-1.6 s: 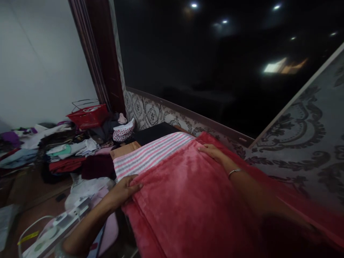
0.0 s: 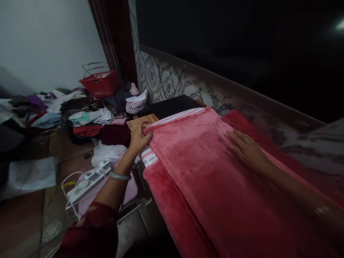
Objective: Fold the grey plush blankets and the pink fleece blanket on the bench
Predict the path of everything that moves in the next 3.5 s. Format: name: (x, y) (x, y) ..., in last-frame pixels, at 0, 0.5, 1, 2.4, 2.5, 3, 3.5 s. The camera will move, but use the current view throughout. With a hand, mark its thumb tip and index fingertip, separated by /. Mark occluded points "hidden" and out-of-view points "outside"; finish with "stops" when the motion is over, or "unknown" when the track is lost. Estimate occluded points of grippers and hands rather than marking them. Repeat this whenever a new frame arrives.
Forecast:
pink fleece blanket: (231, 201) outside outside hidden outside outside outside
right hand: (228, 143)/(226, 132) outside unknown

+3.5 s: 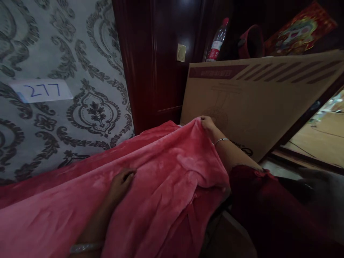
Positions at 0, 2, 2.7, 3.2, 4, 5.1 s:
pink fleece blanket: (116, 208) (129, 204) (121, 210) (122, 207) (118, 203) (121, 206)

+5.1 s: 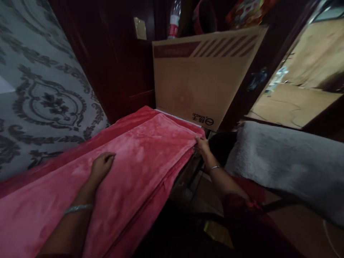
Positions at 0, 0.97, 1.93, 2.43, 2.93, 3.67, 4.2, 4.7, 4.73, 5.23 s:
pink fleece blanket: (102, 186) (98, 192) (100, 183) (138, 162) (154, 150) (148, 153) (129, 172) (113, 184) (108, 190) (104, 196)
left hand: (114, 157)/(116, 158) (162, 184)/(162, 184) (130, 158)/(131, 152) (149, 119)/(148, 123) (157, 106)/(156, 107) (153, 113)/(152, 115) (132, 130)/(130, 133) (106, 145)/(104, 149) unknown
right hand: (193, 136)/(194, 137) (193, 141)/(194, 138) (187, 131)/(188, 134) (188, 134)/(190, 134) (189, 124)/(189, 125) (185, 128)/(187, 130) (186, 129)/(188, 130) (187, 129)/(189, 129) (187, 129)/(190, 129) (191, 130)/(192, 128)

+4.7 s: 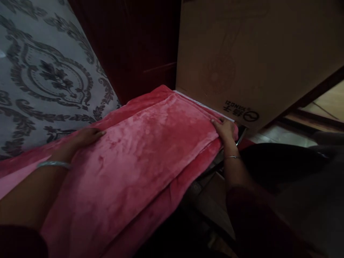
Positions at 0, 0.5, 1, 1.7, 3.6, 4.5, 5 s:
pink fleece blanket: (113, 176) (105, 185) (111, 178) (124, 169) (99, 190) (106, 170) (113, 169)

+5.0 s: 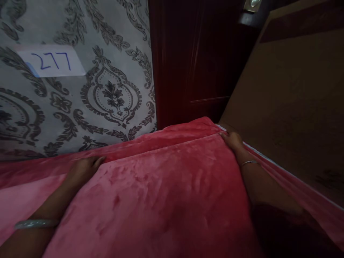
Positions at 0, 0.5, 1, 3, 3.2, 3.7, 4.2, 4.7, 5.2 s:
pink fleece blanket: (129, 208) (119, 210) outside (61, 254) (69, 248) outside outside outside outside
left hand: (104, 158)/(103, 162) (103, 156)/(102, 160) (105, 200)/(110, 179) outside outside outside outside outside outside
right hand: (220, 133)/(223, 134) (244, 150)/(248, 153) (278, 174)/(284, 177) outside/(340, 218) outside (226, 226)/(222, 194) (201, 251)/(197, 212) outside outside/(138, 227)

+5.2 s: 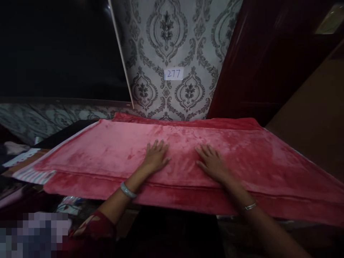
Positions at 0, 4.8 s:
pink fleece blanket: (175, 154) (158, 158)
left hand: (170, 160)/(169, 147) (134, 128)/(133, 123)

